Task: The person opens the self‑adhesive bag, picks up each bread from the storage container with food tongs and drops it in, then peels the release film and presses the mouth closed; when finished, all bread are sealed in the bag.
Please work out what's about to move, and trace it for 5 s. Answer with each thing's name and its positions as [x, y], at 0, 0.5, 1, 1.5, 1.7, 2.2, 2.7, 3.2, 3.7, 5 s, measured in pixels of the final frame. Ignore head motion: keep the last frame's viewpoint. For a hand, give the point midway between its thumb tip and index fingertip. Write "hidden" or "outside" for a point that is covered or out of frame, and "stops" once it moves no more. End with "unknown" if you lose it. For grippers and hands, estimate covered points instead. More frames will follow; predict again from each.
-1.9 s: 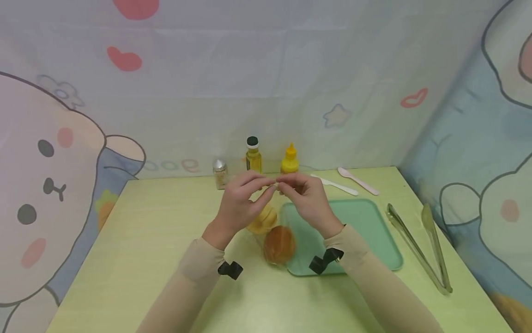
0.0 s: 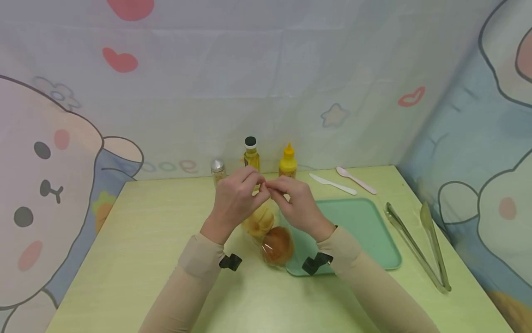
thin clear release film strip: hidden hidden [255, 184] [254, 187] [253, 188] [239, 187] [227, 191] [217, 194] [201, 195] [173, 224]
left hand: [259, 182] [257, 181] [243, 174] [251, 181] [250, 186] [232, 179] [217, 188] [194, 188] [174, 185] [158, 202]
right hand: [264, 188] [263, 186] [265, 186] [270, 183] [271, 183] [272, 182] [272, 181] [276, 179] stops

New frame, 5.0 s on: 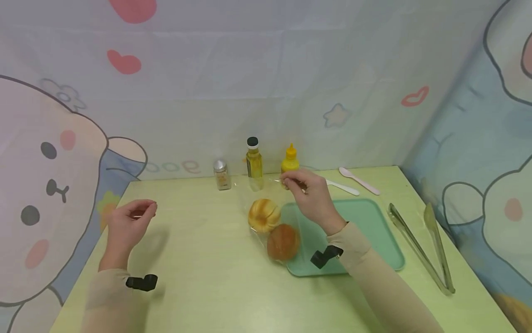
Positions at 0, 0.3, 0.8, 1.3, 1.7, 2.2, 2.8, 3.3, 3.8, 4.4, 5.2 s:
clear plastic bag with two buns: [272, 220] [272, 221] [269, 221] [263, 212] [255, 212] [256, 212] [254, 211] [257, 214] [258, 218] [258, 218] [261, 222]
thin clear release film strip: [173, 221] [162, 227] stops
left hand: [161, 202] [168, 198] [227, 187] [229, 186] [223, 183] [226, 179] [221, 176] [220, 182] [218, 189] [226, 192] [242, 194]
right hand: [280, 179] [279, 180] [276, 180] [292, 171] [292, 169] [288, 173] [288, 174] [297, 177] [300, 184] [295, 190] [263, 190]

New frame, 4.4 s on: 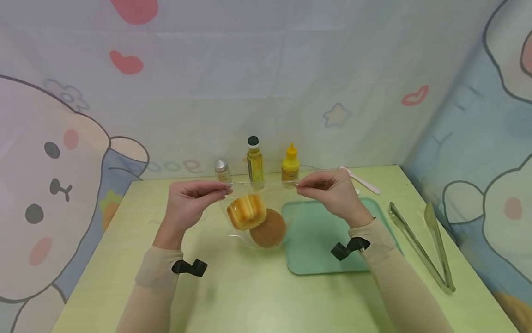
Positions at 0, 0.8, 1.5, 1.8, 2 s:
left hand: [227, 190] [242, 192] [243, 196] [232, 192] [230, 189]
right hand: [295, 188] [263, 188] [262, 200] [279, 199] [286, 198]

